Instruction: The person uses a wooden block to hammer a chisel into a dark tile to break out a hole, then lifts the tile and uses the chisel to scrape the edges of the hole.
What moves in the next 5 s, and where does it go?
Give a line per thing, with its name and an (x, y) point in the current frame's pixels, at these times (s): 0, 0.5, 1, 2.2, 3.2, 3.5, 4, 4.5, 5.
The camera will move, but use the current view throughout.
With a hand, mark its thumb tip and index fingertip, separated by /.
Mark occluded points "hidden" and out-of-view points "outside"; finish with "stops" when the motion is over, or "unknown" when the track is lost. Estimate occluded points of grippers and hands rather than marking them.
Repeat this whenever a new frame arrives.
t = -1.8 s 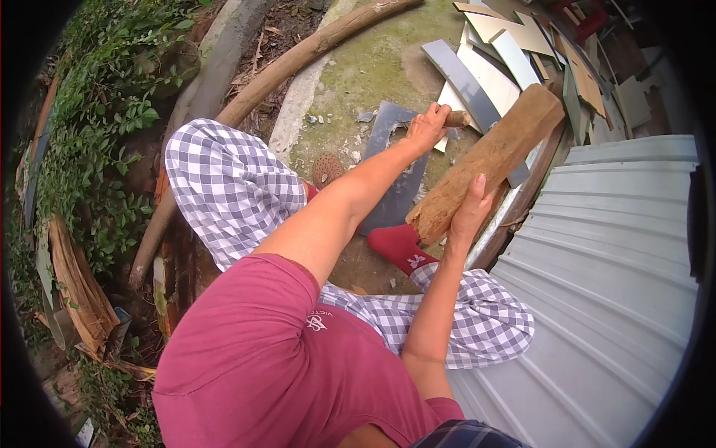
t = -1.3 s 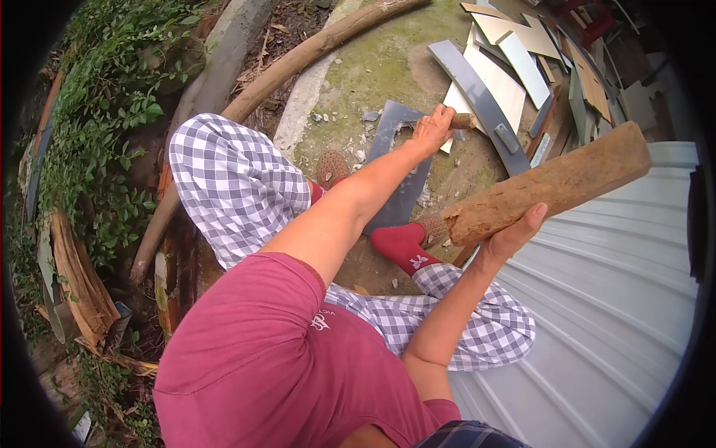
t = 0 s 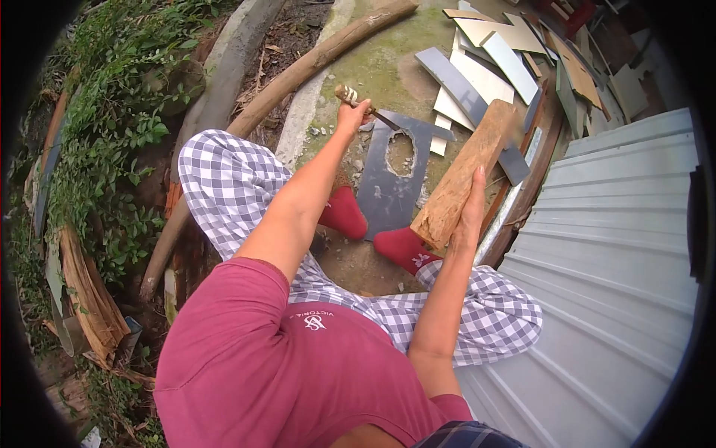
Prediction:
wooden block: (467, 174) (467, 173) (465, 174) (486, 136) (484, 167) (484, 171) (483, 171) (477, 169) (450, 201)
wood-handled chisel: (364, 108) (390, 107) (403, 109) (415, 115) (414, 114) (413, 108) (418, 93) (385, 105) (305, 98)
left hand: (370, 99)/(364, 100) (398, 103)/(396, 101) (412, 112)/(408, 100) (424, 123)/(421, 106) (422, 121)/(419, 106) (422, 115)/(417, 104) (432, 92)/(421, 82) (401, 101)/(391, 98) (313, 76)/(309, 82)
right hand: (482, 168)/(462, 162) (483, 170)/(464, 163) (481, 169)/(462, 163) (465, 159)/(469, 150) (494, 169)/(482, 160) (498, 172)/(485, 164) (498, 169)/(484, 165) (492, 168)/(477, 164) (461, 189)/(454, 189)

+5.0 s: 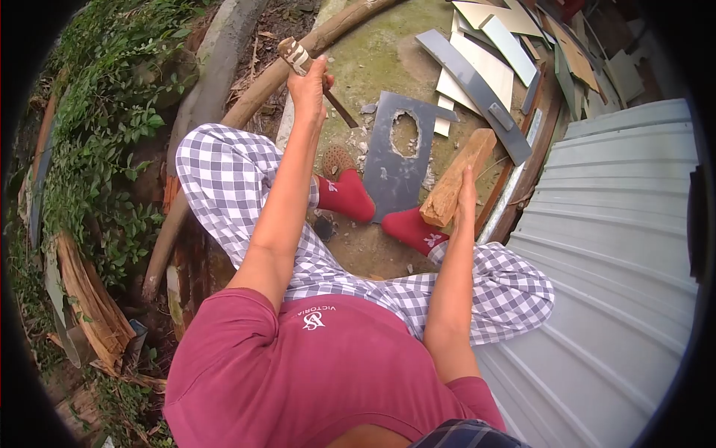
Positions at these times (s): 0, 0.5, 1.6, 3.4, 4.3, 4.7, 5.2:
wooden block: (458, 179) (456, 193) (462, 188) (444, 178) (444, 178) (444, 185) (442, 184)
wood-handled chisel: (314, 78) (299, 73) outside hidden (355, 57) (365, 65) (337, 27)
dark tile with a hole: (398, 160) (398, 160) (398, 160) hidden (387, 175) stops
left hand: (323, 56)/(317, 62) (297, 49)/(290, 54) outside unknown
right hand: (470, 167)/(461, 168) (474, 179)/(460, 179) (441, 200)/(464, 194) unknown

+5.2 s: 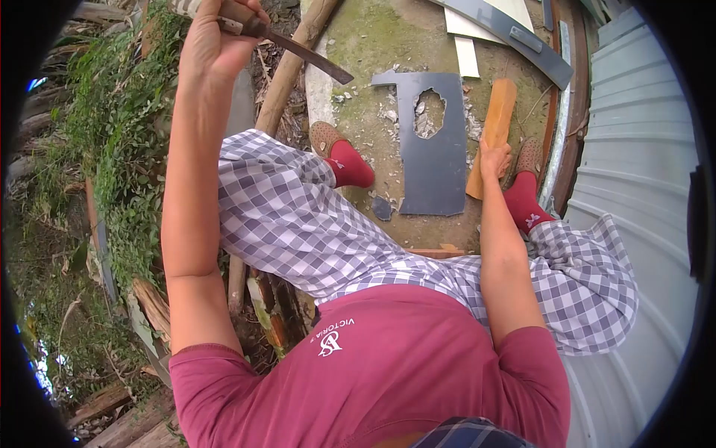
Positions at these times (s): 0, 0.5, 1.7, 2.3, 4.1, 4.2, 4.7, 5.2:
wooden block: (493, 137) (497, 135) (499, 131) (500, 132) (496, 136) (496, 136) (495, 136) (477, 71)
wood-handled chisel: (257, 29) (400, 40) (437, 62) (447, 66) (420, 78) (419, 78) (427, 84) (428, 82)
left hand: outside (408, 22)/(397, 19) (451, 56)/(440, 51) (465, 70)/(459, 65) (435, 74)/(419, 71) (435, 75)/(418, 70) (446, 80)/(426, 76) (438, 79)/(419, 75)
right hand: (480, 139)/(505, 146) (482, 142)/(501, 150) (484, 138)/(502, 151) (485, 138)/(503, 150) (482, 142)/(504, 148) (482, 142)/(505, 148) (484, 146)/(505, 150) (480, 96)/(507, 89)

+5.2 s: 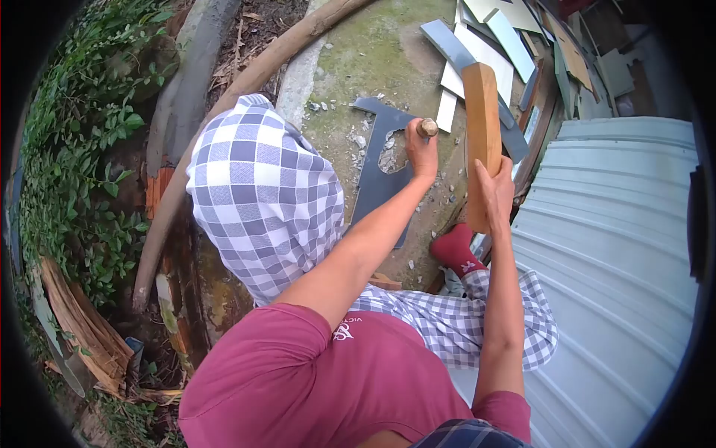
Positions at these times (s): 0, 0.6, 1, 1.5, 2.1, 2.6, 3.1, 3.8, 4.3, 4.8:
wooden block: (483, 146) (483, 139) (500, 177) (492, 170) (485, 160) (485, 158) (548, 171) (536, 171) (469, 148) (585, 200)
wood-handled chisel: (425, 130) (423, 128) (439, 145) (433, 133) (432, 129) (436, 131) (445, 144) (437, 134) (436, 128) (439, 132)
left hand: (434, 131)/(420, 121) (434, 131)/(421, 122) (447, 150)/(442, 137) (446, 134)/(436, 124) (443, 132)/(432, 120) (448, 137)/(438, 125) (452, 150)/(449, 136) (446, 140)/(441, 127) stops
right hand: (476, 164)/(493, 163) (479, 174)/(506, 147) (498, 191)/(510, 177) (490, 188)/(505, 173) (481, 188)/(506, 165) (484, 194)/(518, 180) (549, 182)/(546, 177) (536, 180)/(533, 172) (484, 170)/(512, 157) (596, 201)/(608, 177)

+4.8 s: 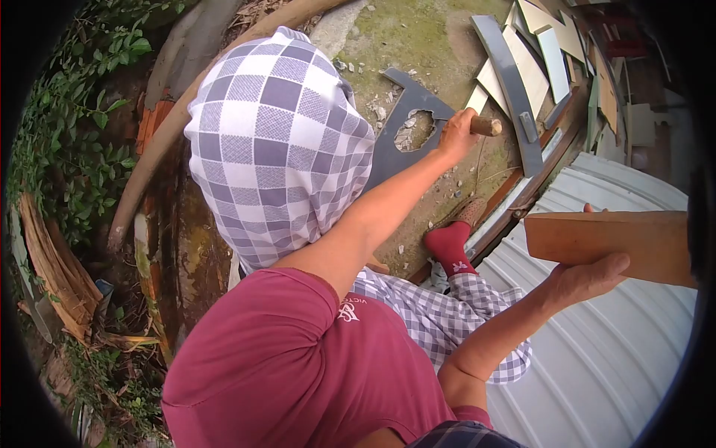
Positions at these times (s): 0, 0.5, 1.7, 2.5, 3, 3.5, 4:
wooden block: (610, 243) (579, 257) (563, 234) (565, 235) (570, 287) (534, 244) (541, 214)
wood-handled chisel: (469, 124) (450, 81) (459, 81) (465, 95) (450, 99) (457, 96) (468, 96)
left hand: (476, 133)/(475, 118) (459, 92)/(451, 76) (473, 88)/(468, 90) (476, 106)/(469, 97) (465, 113)/(460, 110) (468, 107)/(460, 102) (476, 110)/(469, 99)
right hand: (624, 251)/(632, 229) (561, 276)/(568, 259) (545, 252)/(548, 239) (544, 254)/(545, 237) (542, 298)/(546, 270) (519, 258)/(520, 239) (525, 231)/(530, 215)

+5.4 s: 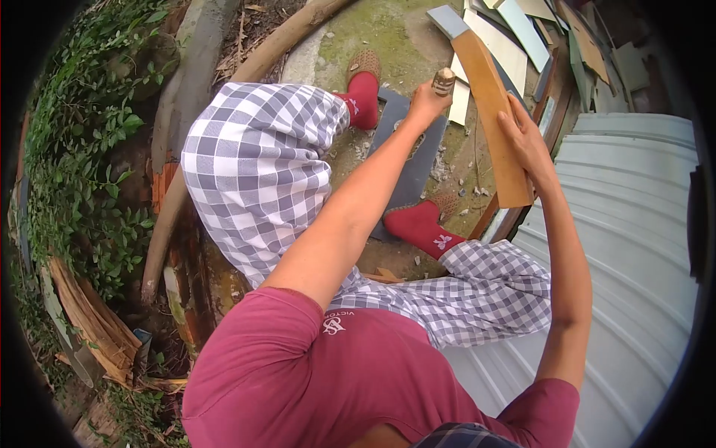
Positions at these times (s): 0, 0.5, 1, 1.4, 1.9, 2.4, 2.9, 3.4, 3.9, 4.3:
wooden block: (498, 118) (435, 232) (400, 271) stops
wood-handled chisel: (440, 87) (407, 79) (398, 80) (401, 82) (400, 82) (400, 85) stops
left hand: (449, 99)/(443, 91) (425, 78)/(417, 78) (413, 76)/(403, 78) (416, 78)/(406, 77) (414, 79)/(402, 80) (411, 80)/(403, 80) stops
right hand: (501, 109)/(513, 91) (441, 232)/(449, 213) (497, 387)/(470, 362) (511, 381)/(484, 363) (518, 381)/(492, 366) (513, 387)/(486, 373) (514, 392)/(487, 381) (512, 398)/(483, 388) (510, 397)/(478, 391) (509, 402)/(475, 397)

